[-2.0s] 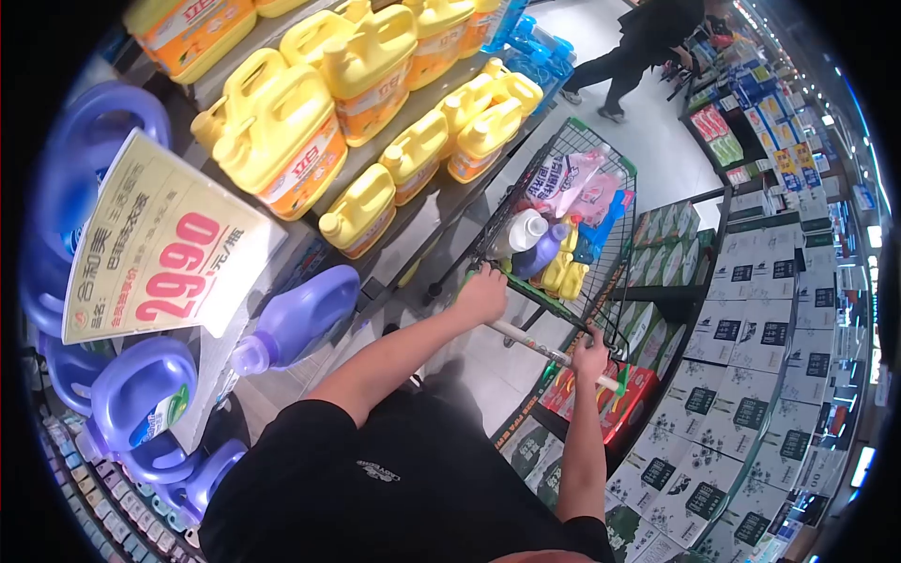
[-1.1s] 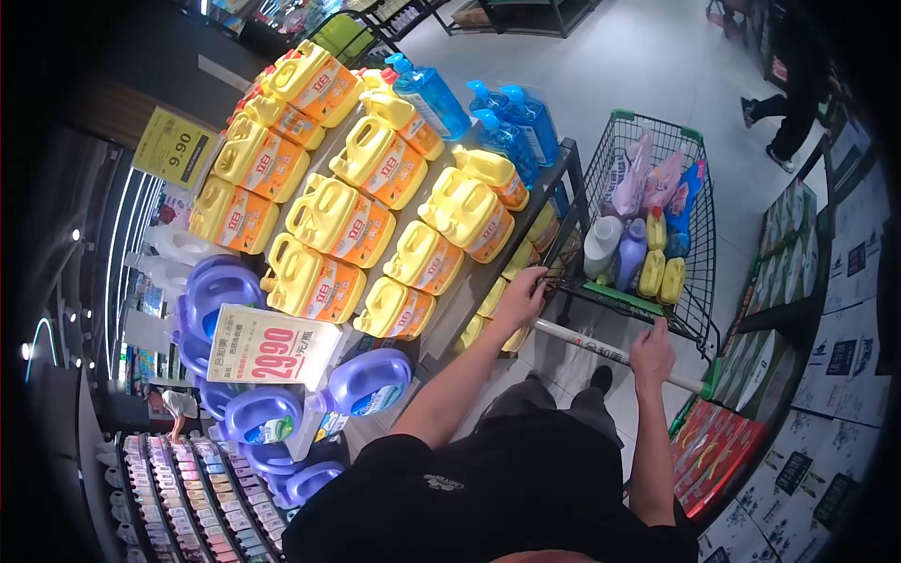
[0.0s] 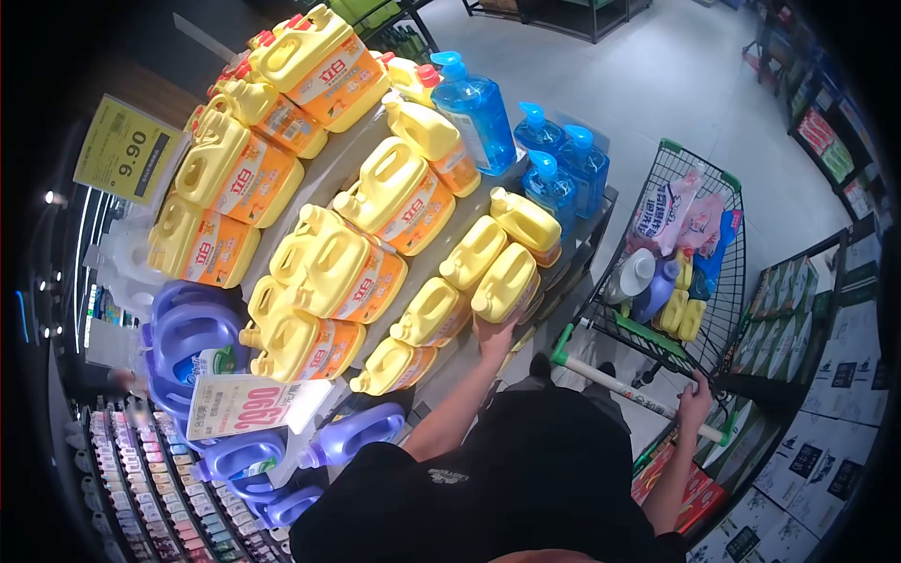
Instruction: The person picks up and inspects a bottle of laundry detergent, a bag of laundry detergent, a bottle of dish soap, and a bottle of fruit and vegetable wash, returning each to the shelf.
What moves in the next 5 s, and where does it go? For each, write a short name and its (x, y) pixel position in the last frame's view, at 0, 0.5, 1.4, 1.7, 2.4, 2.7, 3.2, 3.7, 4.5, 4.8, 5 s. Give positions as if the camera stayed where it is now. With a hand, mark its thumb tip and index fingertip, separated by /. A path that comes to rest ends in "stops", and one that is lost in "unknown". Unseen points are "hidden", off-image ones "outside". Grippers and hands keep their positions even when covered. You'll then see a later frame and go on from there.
wire shopping cart with green trim: (673, 265) (705, 270) stops
yellow dish soap jug with orange label: (507, 286) (553, 305) (603, 312) (624, 332) (600, 321) (600, 323) (605, 316) (610, 315) (627, 325) (632, 328) (618, 308)
left hand: (522, 313)/(490, 300) (547, 338)/(536, 316) (583, 347)/(570, 323) (579, 332)/(588, 303) (575, 305)/(583, 298) (577, 307)/(586, 301) (576, 300)/(587, 294) (572, 306)/(589, 293) (586, 359)/(592, 308) (591, 361)/(596, 308) (583, 294)/(597, 285)
right hand: (688, 386)/(693, 374) (627, 372)/(626, 308) (642, 332)/(630, 302) (643, 332)/(595, 348) (670, 333)/(622, 324) (667, 338)/(625, 326) (635, 368)/(630, 327) (637, 375)/(633, 323) (639, 394)/(641, 324) (644, 396)/(646, 321) (645, 369)/(643, 318)

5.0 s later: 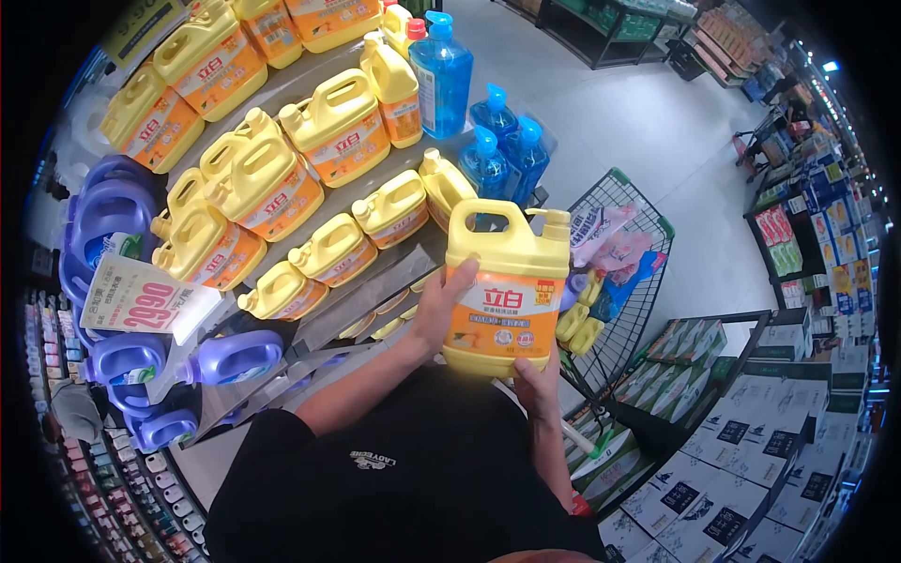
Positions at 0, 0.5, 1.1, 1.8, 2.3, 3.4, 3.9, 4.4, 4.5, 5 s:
yellow dish soap jug with orange label: (504, 290) (500, 290) (574, 320) (501, 295) (481, 304) (409, 236) (402, 234) (400, 236) (400, 238) (419, 258)
left hand: (471, 264)/(490, 265) (464, 270)/(482, 269) (525, 317)/(529, 262) (455, 239)/(465, 236) (479, 306)/(463, 290) (417, 238)/(395, 230) (402, 239)/(384, 221) (383, 237)/(405, 231) (380, 238)/(401, 239) (408, 242)/(417, 240)
right hand: (518, 361)/(529, 313) (537, 345)/(544, 304) (529, 337)/(513, 323) (547, 323)/(543, 296) (518, 330)/(526, 300) (517, 329)/(514, 320) (499, 323)/(494, 313) (474, 325)/(467, 316) (475, 325)/(468, 316) (502, 328)/(495, 319)

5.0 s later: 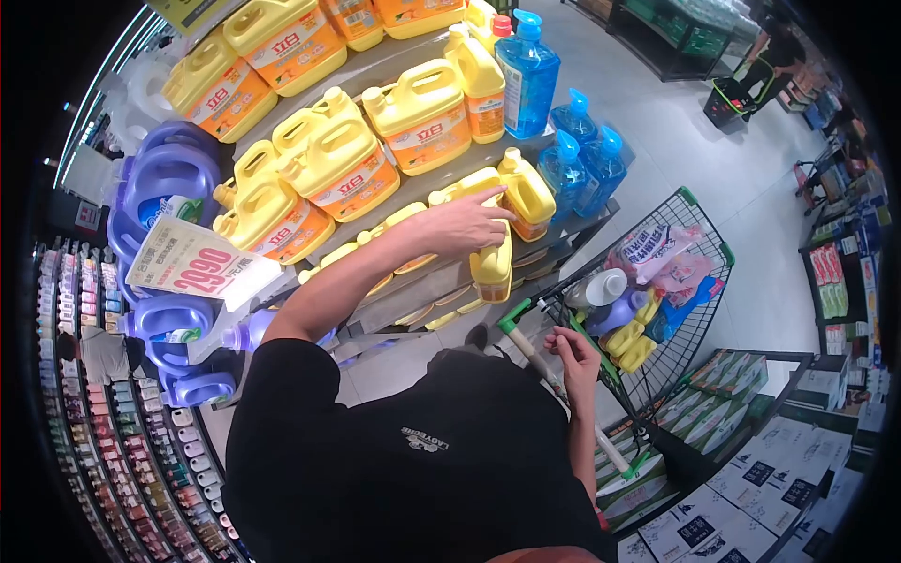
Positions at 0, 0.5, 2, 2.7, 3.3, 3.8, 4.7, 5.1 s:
wire shopping cart with green trim: (636, 303) (636, 303) (636, 303) (636, 303) (636, 303) (636, 303) (662, 303) (687, 298)
yellow dish soap jug with orange label: (490, 259) (482, 242) (462, 249) (467, 254) (478, 241) (481, 238) (490, 229) (490, 229)
left hand: (481, 243)/(490, 241) (482, 229)/(472, 215) (469, 298)/(450, 287) (461, 310)/(463, 276) (485, 284)/(455, 265) (486, 272)/(454, 253) (554, 325)/(561, 313) (581, 322)/(594, 305)
right hand: (560, 338)/(555, 329) (568, 340)/(563, 330) (474, 247)/(462, 224) (478, 215)/(476, 191) (481, 236)/(470, 219) (492, 222)/(471, 210) (627, 426)/(633, 417) (656, 409)/(656, 406)

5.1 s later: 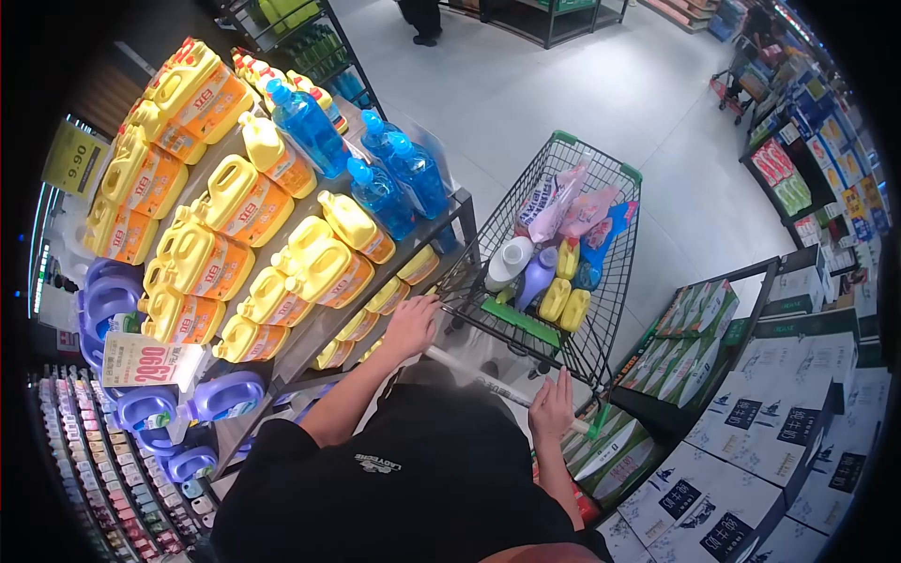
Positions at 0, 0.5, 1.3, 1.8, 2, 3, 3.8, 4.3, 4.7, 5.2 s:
wire shopping cart with green trim: (556, 260) (578, 203) (573, 86) (563, 62) (560, 55) (475, 8) (416, 6) (405, 3) (394, 8) (369, 18)
left hand: (432, 323)/(440, 304) (501, 274)/(502, 251) (537, 168)/(539, 162) (529, 153)/(529, 148) (533, 146)/(532, 142) (491, 80)/(486, 79) (430, 54)/(420, 56) (410, 48)/(412, 49) (401, 49)/(402, 49) (386, 46)/(387, 47)
right hand: (548, 384)/(550, 380) (590, 315)/(588, 324) (619, 194)/(620, 205) (616, 180)/(620, 189) (617, 168)/(622, 177) (554, 62)/(559, 66) (480, 29)/(483, 32) (453, 21)/(458, 24) (438, 20)/(442, 22) (421, 22)/(424, 23)

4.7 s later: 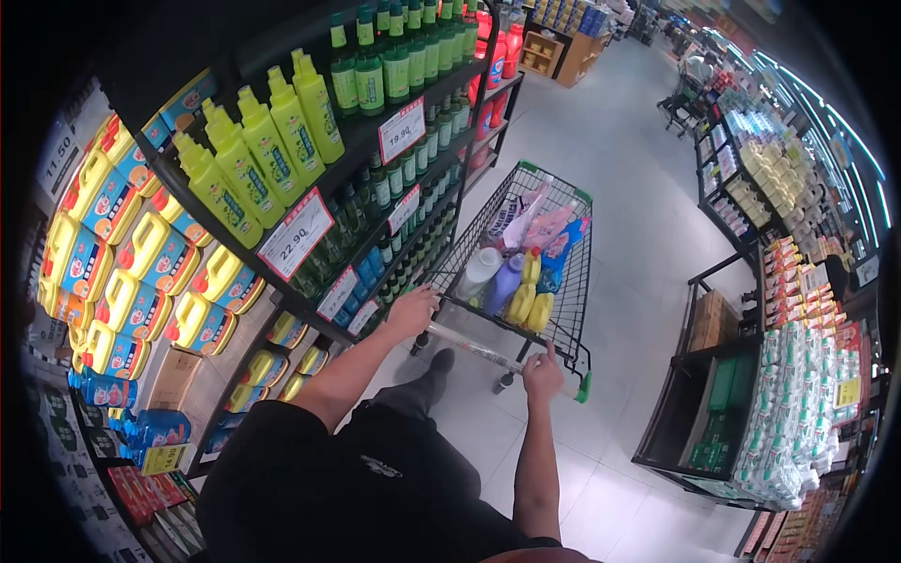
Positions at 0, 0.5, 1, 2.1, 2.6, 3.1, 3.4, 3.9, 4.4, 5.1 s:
wire shopping cart with green trim: (521, 267) (543, 211) (549, 177) (560, 151) stops
yellow-green spray bottle: (293, 129) (293, 129) (293, 129) (293, 129) (293, 129) (319, 112) (415, 86) (450, 141) (458, 135) (433, 143)
left hand: (425, 312)/(433, 311) (473, 256)/(477, 255) (503, 206)/(506, 203) (503, 213)/(504, 199) (446, 166)/(449, 156) (427, 169)/(432, 155) (426, 155)/(429, 145) (440, 133)/(438, 133) (439, 122)/(435, 129) (454, 145)/(425, 136)
right hand: (536, 356)/(537, 362) (569, 295)/(568, 299) (586, 244)/(586, 245) (519, 197)/(526, 189) (372, 101)/(366, 69) (325, 128)/(331, 104) (422, 128)/(420, 91) (467, 172)/(461, 144) (486, 138)/(466, 150) (467, 169)/(451, 150)

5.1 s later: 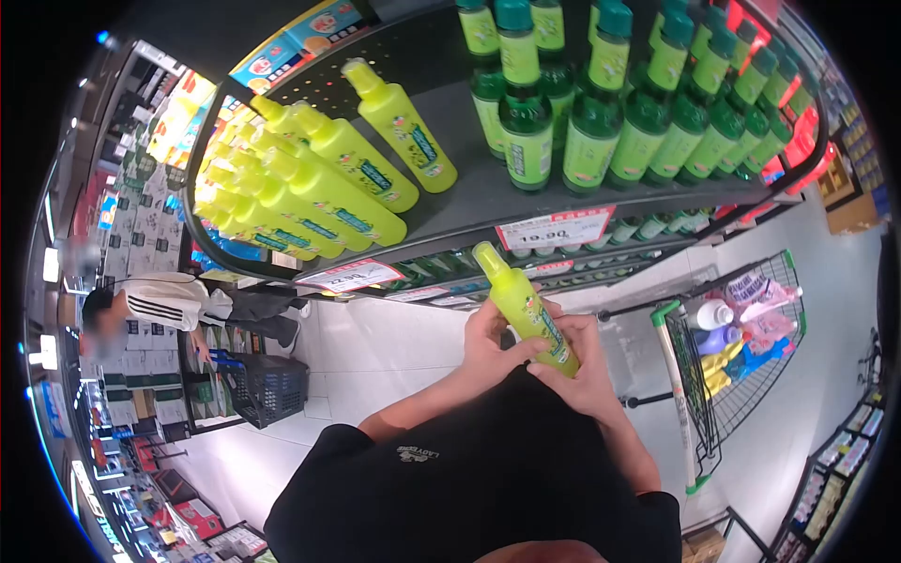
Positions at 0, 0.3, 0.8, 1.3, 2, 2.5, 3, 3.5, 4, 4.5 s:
wire shopping cart with green trim: (735, 345) (735, 345) (735, 345) (735, 345) (735, 345) (735, 345) (735, 345) (756, 345) (772, 328) (796, 302)
yellow-green spray bottle: (528, 312) (488, 307) (415, 167) (374, 169) (378, 176) (380, 177) (380, 177) (380, 177) (380, 177) hidden
left hand: (542, 339)/(537, 286) (492, 344)/(498, 275) (403, 321)/(406, 273) (397, 327)/(413, 294) (405, 323)/(427, 297) (453, 310)/(471, 299) (654, 353)/(655, 347) (699, 348)/(697, 334) (717, 335)/(710, 327) (768, 301)/(759, 290)
right hand: (532, 372)/(552, 325) (494, 362)/(495, 307) (412, 243)/(416, 177) (388, 220)/(389, 173) (400, 227)/(410, 180) (444, 252)/(457, 200) (715, 390)/(729, 385) (713, 416)/(716, 411) (742, 398)/(743, 396) (779, 365)/(778, 364)

